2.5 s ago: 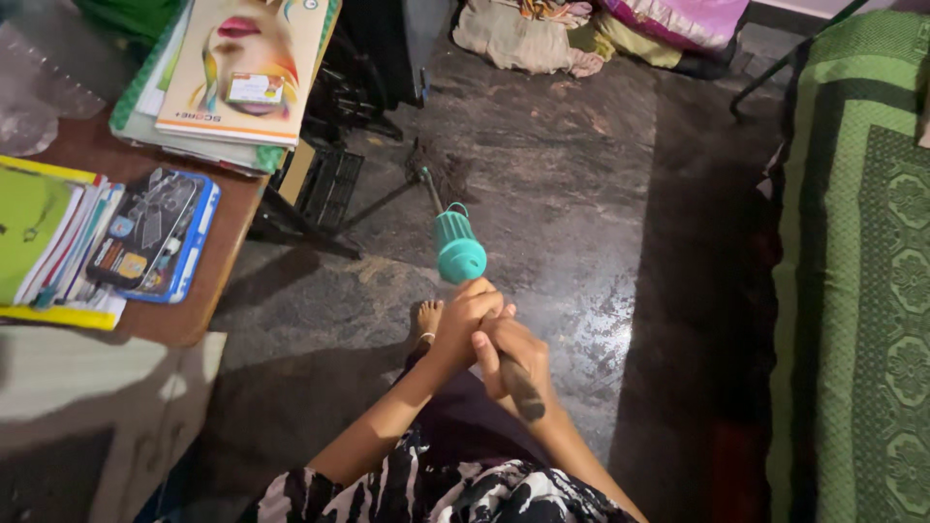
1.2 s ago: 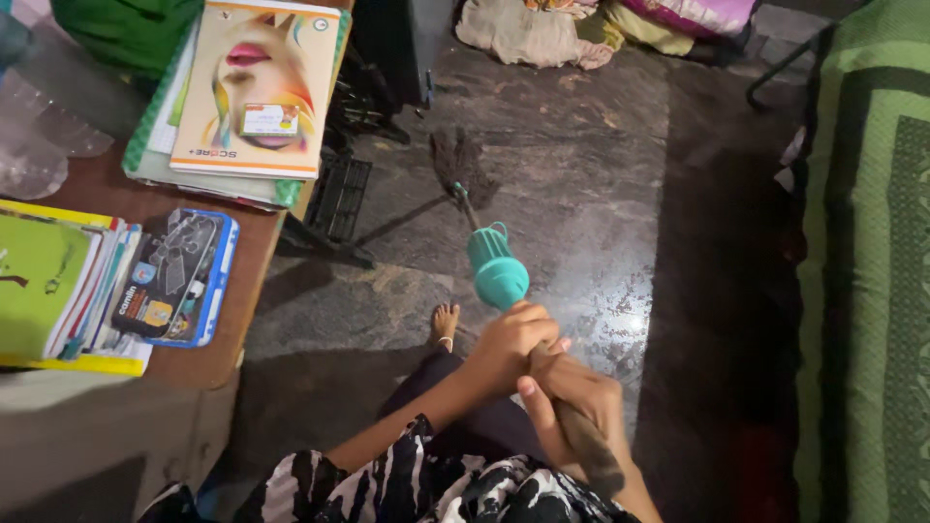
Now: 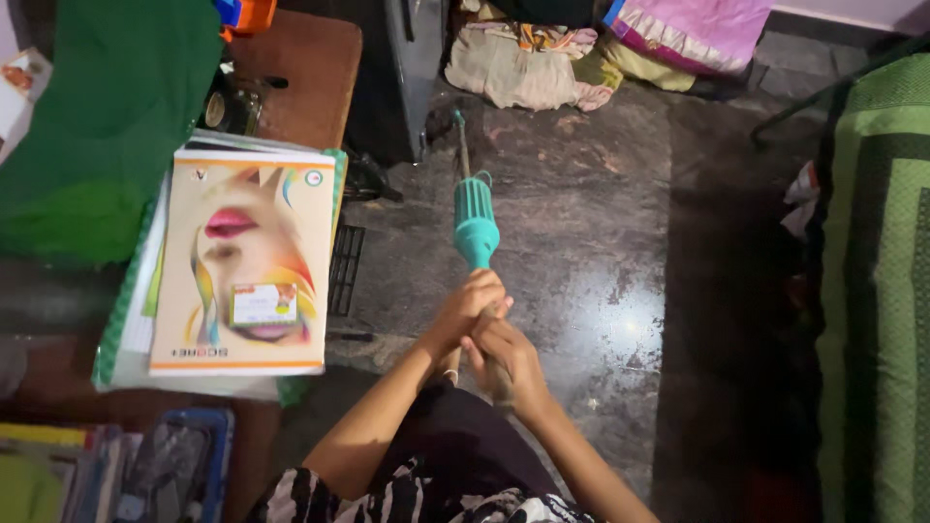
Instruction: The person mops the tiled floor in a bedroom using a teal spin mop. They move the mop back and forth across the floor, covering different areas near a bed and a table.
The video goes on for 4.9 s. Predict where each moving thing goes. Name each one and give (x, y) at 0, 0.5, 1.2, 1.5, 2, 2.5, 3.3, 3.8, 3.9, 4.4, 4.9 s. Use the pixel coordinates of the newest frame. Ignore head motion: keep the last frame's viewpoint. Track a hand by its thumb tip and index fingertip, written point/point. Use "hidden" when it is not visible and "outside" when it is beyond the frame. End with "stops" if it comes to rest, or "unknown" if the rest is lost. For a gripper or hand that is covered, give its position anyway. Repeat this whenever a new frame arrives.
teal spin mop: (475, 228) (477, 232) outside outside (527, 327) (551, 289) outside (568, 436) (575, 402) (619, 231) (647, 269)
left hand: (511, 303)/(498, 306) (512, 299)/(494, 304) outside outside (543, 395)/(520, 396) (557, 357)/(538, 353) outside (566, 511)/(544, 497) (573, 480)/(551, 466) (602, 307)/(587, 301) (632, 343)/(612, 338)
right hand: (467, 342)/(481, 350) (464, 342)/(480, 351) outside outside (484, 450)/(501, 471) (503, 393)/(517, 404) outside outside outside (557, 327)/(564, 333) (581, 376)/(591, 386)

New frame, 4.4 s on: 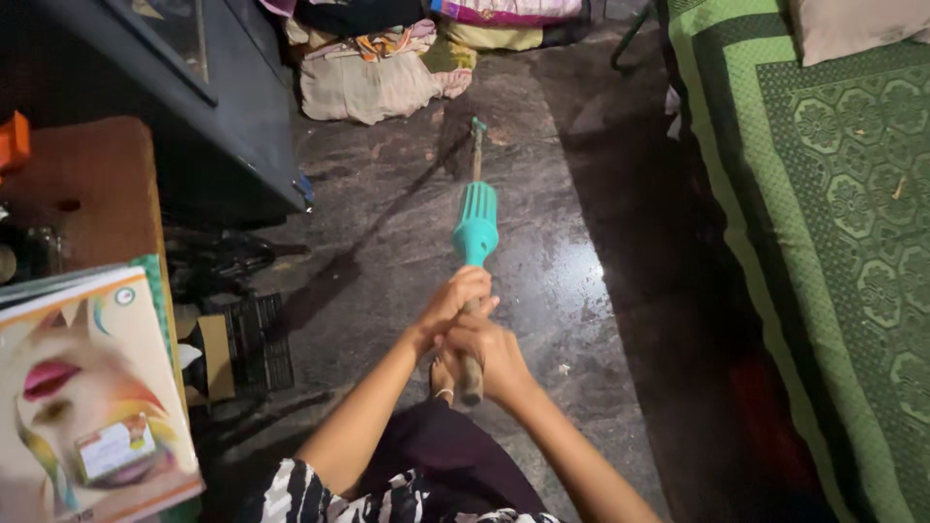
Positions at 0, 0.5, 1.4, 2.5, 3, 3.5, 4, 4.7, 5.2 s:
teal spin mop: (477, 230) (503, 262) (533, 299) (539, 189) (597, 395) (595, 308) (570, 155) (596, 213) (626, 439)
left hand: (496, 305)/(479, 304) (525, 332)/(505, 335) (542, 371)/(522, 372) (547, 262)/(529, 260) (630, 457)/(609, 448) (605, 382)/(585, 380) (568, 231)/(554, 225) (592, 283)/(574, 279) (631, 505)/(601, 487)
right hand: (441, 349)/(451, 351) (465, 394)/(479, 399) (480, 423)/(493, 431) (495, 284)/(507, 293) outside (564, 413)/(577, 439) (522, 236)/(533, 248) (539, 297)/(551, 309) outside

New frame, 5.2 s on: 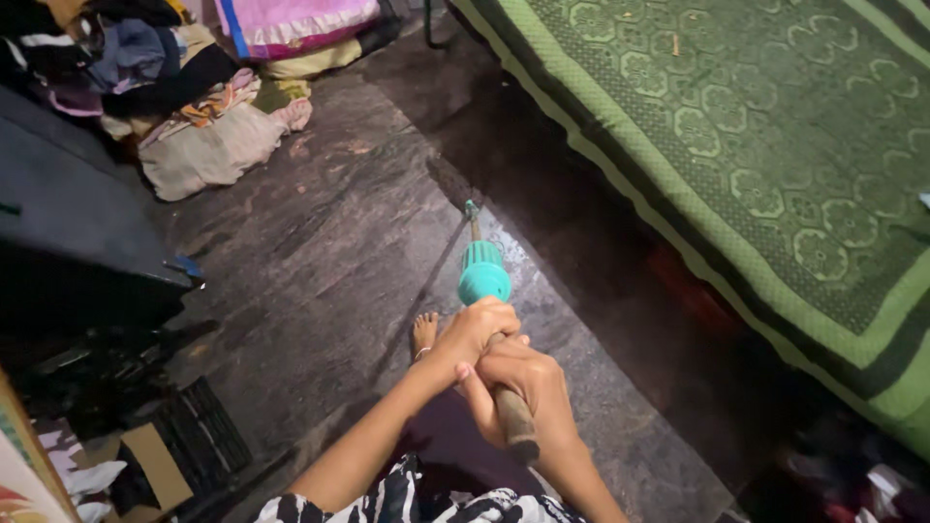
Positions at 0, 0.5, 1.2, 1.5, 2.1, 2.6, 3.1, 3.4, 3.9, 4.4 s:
teal spin mop: (484, 278) (468, 234) (444, 116) (451, 128) (483, 348) (495, 400) (499, 301) (505, 243) (521, 240) (567, 442)
left hand: (525, 339)/(500, 338) (499, 301)/(480, 302) (470, 188)/(456, 184) (476, 197)/(460, 194) (523, 411)/(498, 412) (521, 464)/(497, 463) (537, 363)/(516, 368) (553, 312)/(543, 304) (586, 289)/(569, 284) (690, 472)/(680, 462)
right hand: (465, 370)/(484, 387) (449, 309)/(464, 327) (421, 182)/(433, 193) (423, 198)/(433, 209) (445, 460)/(469, 493) (455, 514)/outside (491, 371)/(496, 401) (538, 292)/(528, 316) (621, 303)/(603, 321) outside

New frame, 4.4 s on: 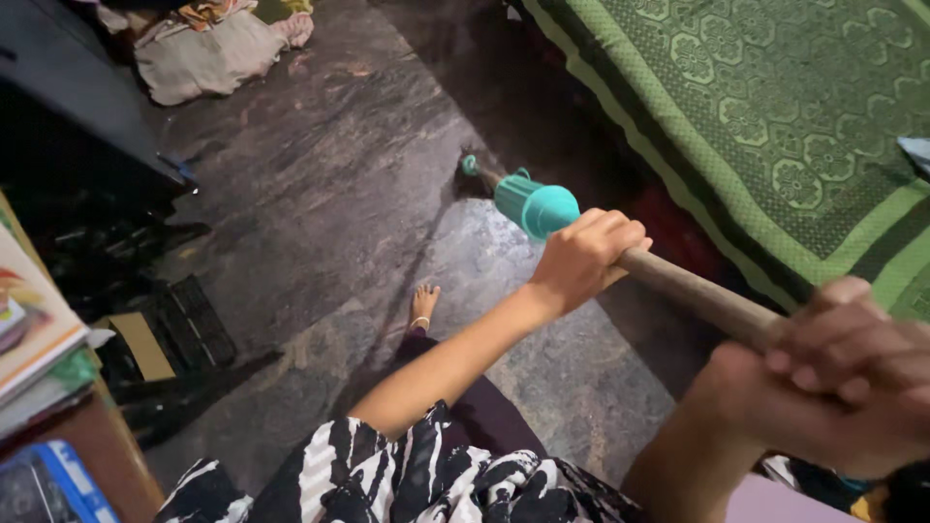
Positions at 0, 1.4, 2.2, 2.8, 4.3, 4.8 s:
teal spin mop: (542, 208) (515, 186) (502, 166) (532, 278) (527, 125) (548, 226)
left hand: (642, 249)/(634, 241) (588, 267)/(581, 262) (556, 234)/(539, 240) (560, 349)/(533, 350) (527, 194)/(510, 190) (542, 299)/(521, 297)
right hand: outside/(841, 378) (637, 290)/(617, 311) (540, 241)/(546, 267) (505, 383)/(525, 409) (469, 184)/(482, 196) (467, 295)/(490, 316)

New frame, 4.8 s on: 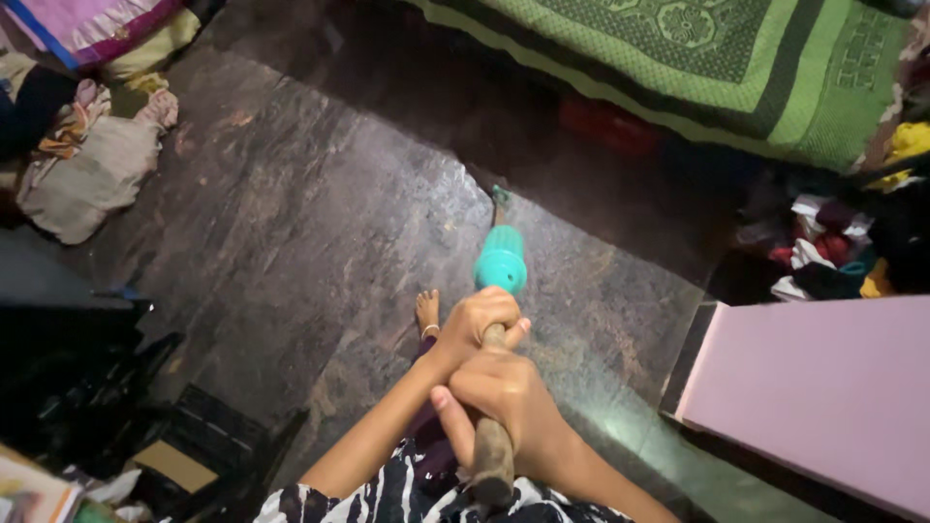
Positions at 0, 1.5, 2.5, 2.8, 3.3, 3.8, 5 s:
teal spin mop: (501, 263) (511, 140) (539, 369) (523, 268) (508, 169) (493, 250) (524, 260)
left hand: (525, 322)/(505, 328) (537, 206)/(522, 205) (542, 426)/(517, 428) (526, 328)/(507, 329) (508, 222)/(492, 215) (506, 319)/(491, 313) (564, 367)/(570, 359)
right hand: (441, 395)/(470, 410) (477, 215)/(488, 231) (429, 519)/outside (429, 361)/(456, 384) (421, 214)/(434, 229) (422, 317)/(429, 344) (579, 405)/(557, 421)

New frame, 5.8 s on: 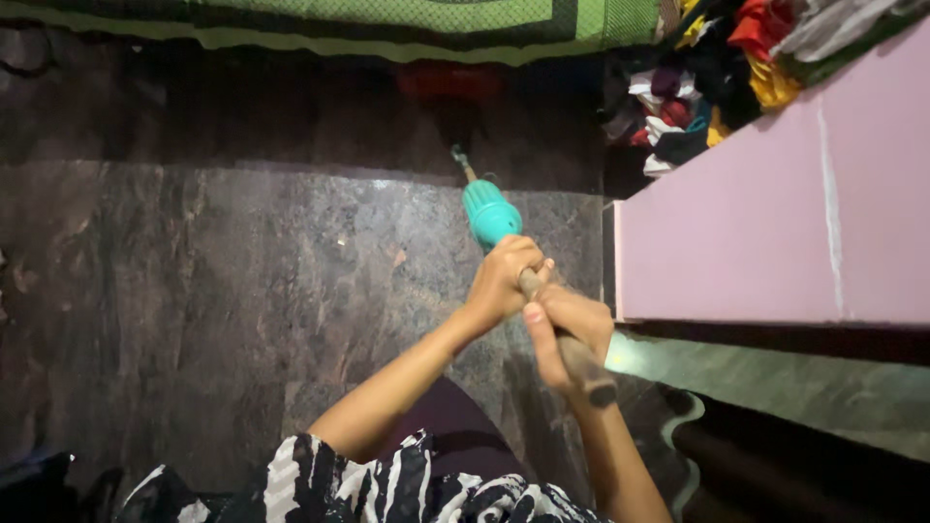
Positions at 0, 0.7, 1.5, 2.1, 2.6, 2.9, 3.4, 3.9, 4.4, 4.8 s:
teal spin mop: (493, 216) (527, 372) (552, 180) (555, 121) (539, 245) (540, 287) (566, 245) (588, 168) (594, 186) (598, 281)
left hand: (553, 268)/(533, 276) (559, 406)/(536, 404) (585, 236)/(561, 240) (565, 193)/(551, 188) (554, 324)/(547, 317) (564, 370)/(559, 360) (599, 323)/(581, 320) (596, 235)/(581, 232) (593, 249)/(571, 242) (600, 348)/(591, 341)
right hand: (533, 307)/(540, 328) outside (537, 265)/(558, 284) (517, 203)/(531, 215) (507, 347)/(526, 367) (519, 407)/(544, 429) (571, 350)/(579, 376) (555, 236)/(565, 260) (537, 255)/(551, 274) (558, 369)/(582, 397)

